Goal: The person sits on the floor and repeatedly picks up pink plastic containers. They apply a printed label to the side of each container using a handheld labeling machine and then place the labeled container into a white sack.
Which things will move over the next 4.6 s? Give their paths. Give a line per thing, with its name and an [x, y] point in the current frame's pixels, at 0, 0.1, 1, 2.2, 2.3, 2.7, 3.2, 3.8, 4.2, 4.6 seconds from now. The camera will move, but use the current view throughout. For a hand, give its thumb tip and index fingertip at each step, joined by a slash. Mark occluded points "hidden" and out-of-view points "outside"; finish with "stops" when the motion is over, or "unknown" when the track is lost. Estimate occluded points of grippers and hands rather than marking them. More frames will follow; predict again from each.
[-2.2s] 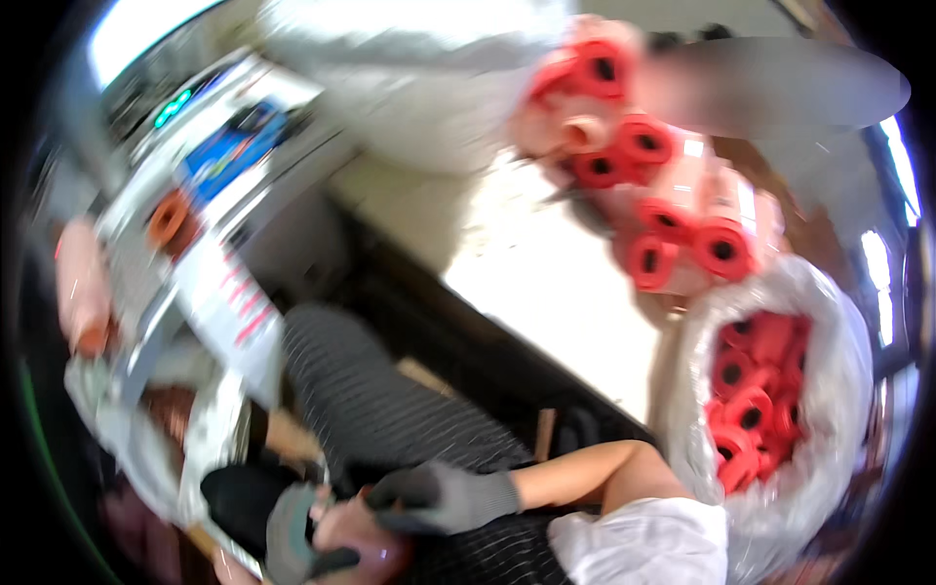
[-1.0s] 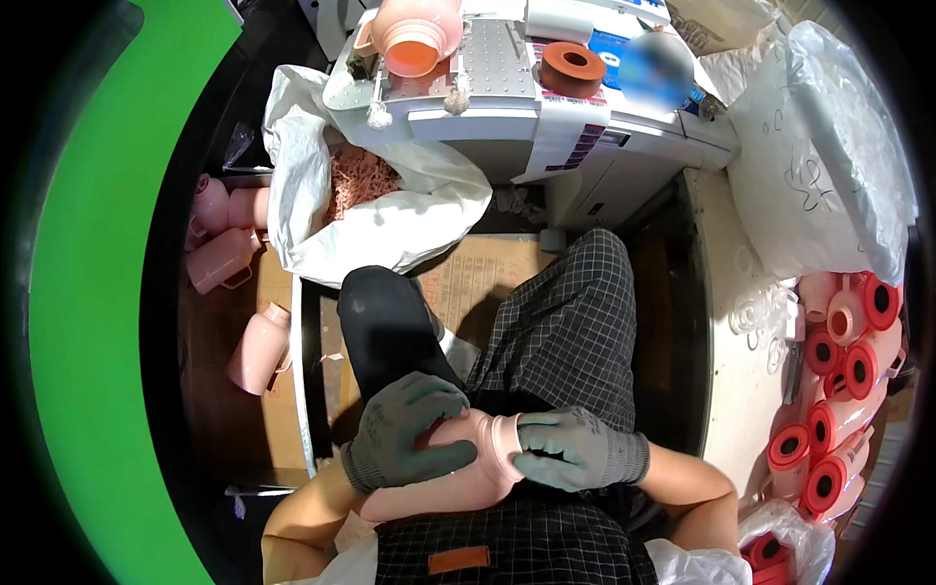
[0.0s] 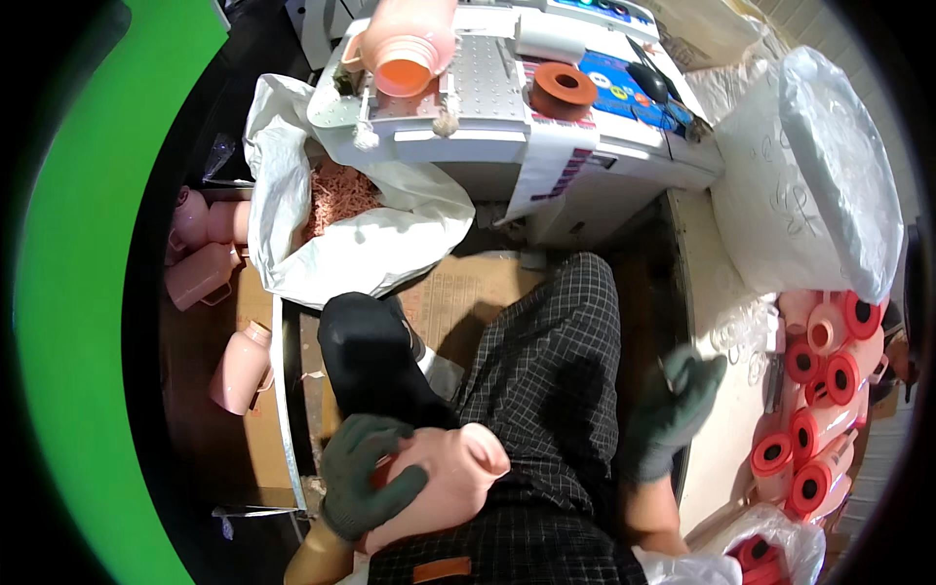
pink plastic jug: [436, 483] [440, 480] [653, 349] [633, 367] [632, 368] [658, 347] [644, 107] [415, 10] stops
pink plastic jug: [408, 41] [408, 41] [408, 41] [408, 41] [408, 41] [408, 41] [434, 59] [421, 427] [418, 417] [428, 427]
small red and grey label: hidden hidden hidden [625, 331] [625, 331] [655, 296] [605, 28] hidden hidden hidden
white strip of labels: [553, 168] [553, 168] [531, 160] [559, 171] stops
left hand: [420, 468]/[403, 445] [433, 460]/[420, 435] [521, 209]/[495, 188] [609, 327]/[613, 333] [609, 328]/[612, 334] [468, 252]/[444, 225] [431, 171]/[447, 143] [447, 411]/[421, 397] [454, 430]/[451, 340] [480, 424]/[487, 351]
right hand: [691, 363]/[680, 356] [586, 291]/[611, 252] [662, 436]/[679, 385] [610, 458]/[673, 399] [607, 458]/[672, 399] [665, 437]/[692, 377] [670, 215]/[721, 148] [394, 66]/[420, 1] [388, 74]/[416, 9] [393, 77]/[418, 7]

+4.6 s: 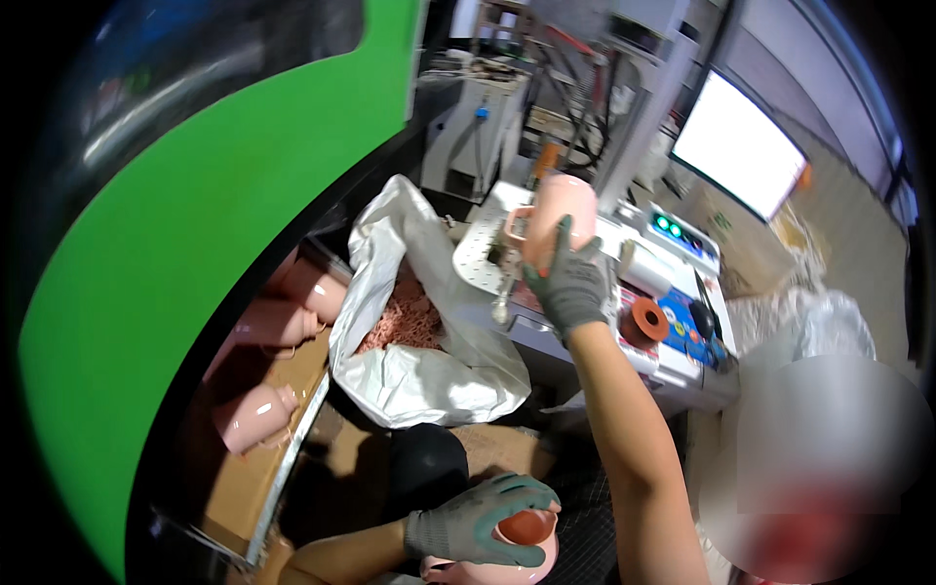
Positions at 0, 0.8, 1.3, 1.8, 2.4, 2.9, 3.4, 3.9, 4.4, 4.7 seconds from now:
pink plastic jug: [505, 550] [529, 542] [551, 557] [543, 560] [533, 573] [536, 504] [611, 533] [618, 533] [695, 549] [782, 571]
red round base cap: hidden hidden hidden hidden hidden [642, 552] [693, 525] [712, 525] [696, 534] hidden
left hand: [533, 556]/[553, 507] [494, 570]/[525, 521] [469, 502]/[505, 454] [496, 479]/[507, 444] [488, 486]/[497, 447] [434, 481]/[430, 447] [452, 494]/[470, 491] [425, 483]/[450, 484] [542, 519]/[540, 486] [582, 540]/[598, 495]
right hand: [526, 269]/[565, 217] [532, 318]/[582, 260] [661, 583]/[685, 577] unknown

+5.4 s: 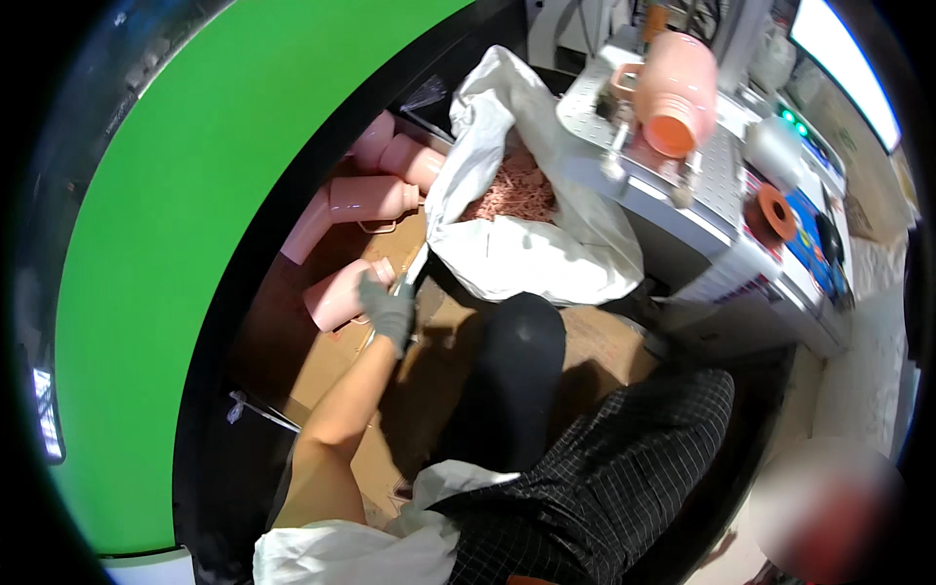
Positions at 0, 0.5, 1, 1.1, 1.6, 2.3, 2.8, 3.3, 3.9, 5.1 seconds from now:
pink plastic jug: [345, 294] [379, 261] [544, 520] [550, 519] [524, 508] [601, 479] [626, 513] [665, 513] [659, 512] [646, 433]
left hand: [407, 279]/[380, 278] [382, 329]/[383, 320] [465, 417]/[485, 399] [485, 450]/[500, 433] [514, 467]/[526, 466] [523, 482]/[543, 452] [753, 295]/[767, 267] [628, 531]/[687, 500] [626, 530]/[675, 512] [619, 466]/[637, 447]
right hand: [793, 549]/[795, 539] [603, 384]/[614, 339] [551, 555]/[595, 478] [566, 550]/[617, 496] [556, 561]/[576, 540] [615, 494]/[649, 411] [631, 570]/[669, 503] [632, 512]/[662, 484] [760, 495]/[765, 496] [601, 501]/[633, 465]

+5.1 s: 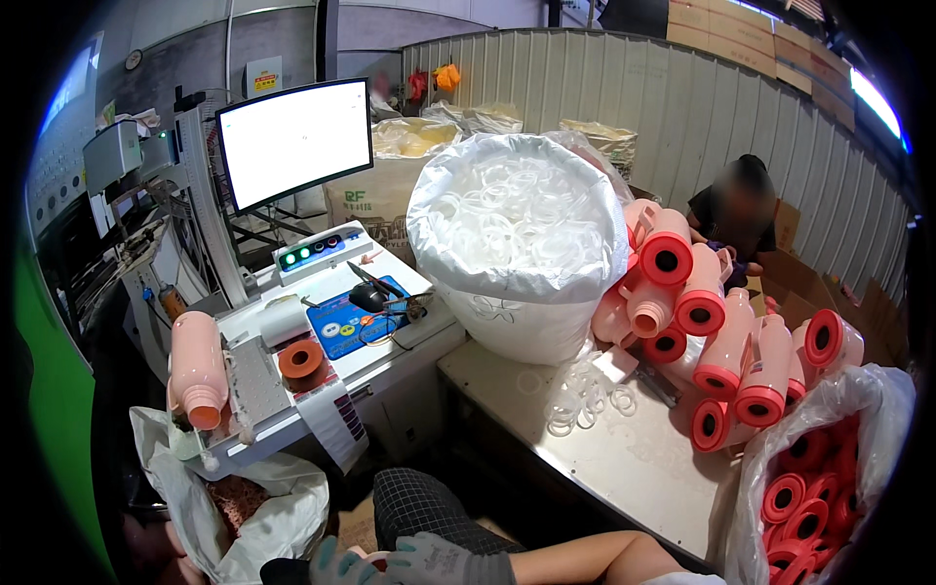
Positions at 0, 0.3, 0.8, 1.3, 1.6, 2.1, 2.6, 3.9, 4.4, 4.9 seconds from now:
pink plastic jug: [374, 565] [365, 562] [392, 571] outside [418, 584] [418, 584] [418, 584] outside [405, 571] [351, 394]
small red and grey label: hidden hidden hidden hidden hidden hidden [348, 418] outside [374, 558] [309, 338]
white strip of labels: [335, 424] [335, 424] [335, 424] [335, 424] [335, 424] [340, 427] [346, 431] [316, 434] stops
left hand: outside/[385, 574] [372, 574]/[363, 561] [395, 581]/[384, 566] [428, 555]/[410, 542] [380, 508]/[375, 489] [317, 385]/[308, 359] [336, 417]/[329, 405] outside [302, 584]/outside [236, 445]/[229, 436]
right hand: outside/[391, 584] outside/[376, 579] outside [407, 461]/[401, 460] [357, 431]/[370, 414] [347, 410]/[345, 412] [346, 421]/[343, 414] outside/[480, 556] [492, 581]/[485, 527] [419, 439]/[436, 374]

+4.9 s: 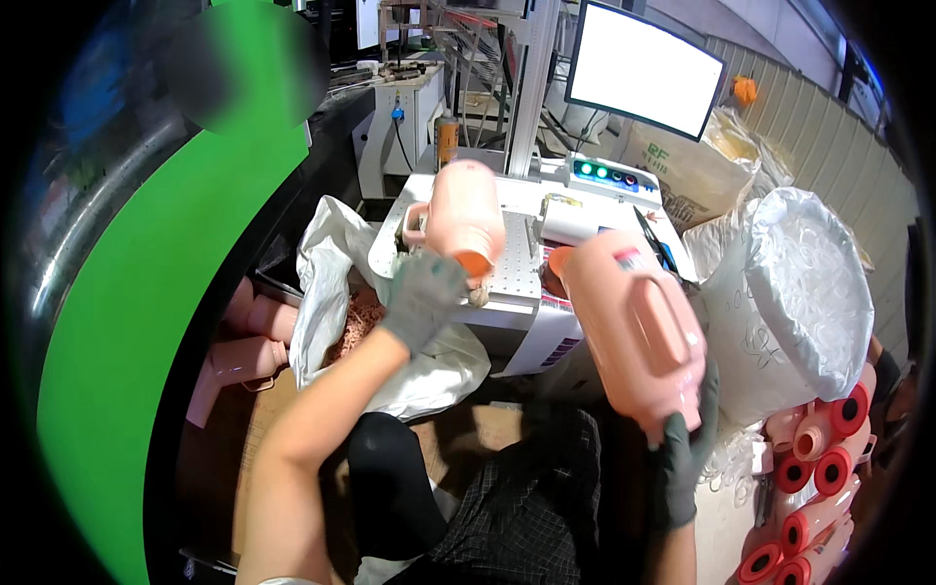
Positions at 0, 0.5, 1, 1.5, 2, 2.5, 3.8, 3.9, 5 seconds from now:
pink plastic jug: [464, 216] [441, 522] [442, 514] [484, 526] [527, 514] [524, 504] [507, 519] [507, 519] [455, 472]
pink plastic jug: [636, 333] [456, 204] [466, 201] [451, 206] stops
left hand: [456, 297]/[456, 285] [449, 528]/[446, 516] [456, 529]/[443, 497] [439, 542]/[471, 485] [502, 533]/[496, 465] [515, 537]/[525, 488] [481, 522]/[502, 492] [480, 522]/[504, 490] [436, 410]/[428, 390]
right hand: [672, 413]/[701, 366] [446, 263]/[449, 208] [437, 259]/[430, 209] [558, 461]/[576, 436] [687, 478]/[689, 483] [518, 523]/[534, 501] [475, 552]/[491, 537] [475, 553]/[491, 537] outside

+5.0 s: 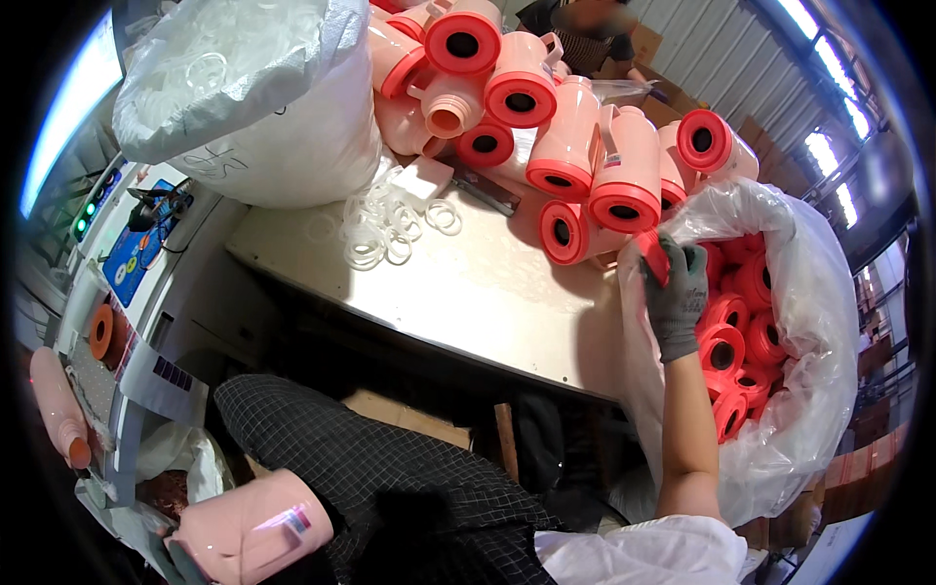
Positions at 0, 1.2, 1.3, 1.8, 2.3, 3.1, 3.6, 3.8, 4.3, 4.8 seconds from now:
pink plastic jug: [252, 529] [266, 520] [261, 509] [277, 502] [701, 87] hidden hidden hidden hidden hidden
pink plastic jug: outside outside outside hidden hidden outside outside outside outside [316, 562]
red round base cap: [652, 257] [260, 458] [267, 426] [303, 400] [698, 162] hidden hidden hidden hidden hidden
small red and grey label: [297, 519] [246, 484] [265, 467] hidden hidden hidden hidden hidden hidden hidden
left hand: [178, 536]/[172, 525] [258, 563]/[251, 542] [250, 577]/[246, 558] [247, 551]/[215, 533] [278, 507]/[223, 475] outside outside outside [293, 566]/[259, 554] [321, 489]/[300, 476]
right hand: [641, 269]/[661, 241] [287, 487]/[255, 439] [280, 447]/[265, 422] [322, 387]/[305, 398] [721, 156]/[717, 141] [314, 355]/[306, 316] [244, 465]/[227, 448] [240, 519]/[222, 505] [310, 536]/[273, 488] [377, 506]/[375, 494]

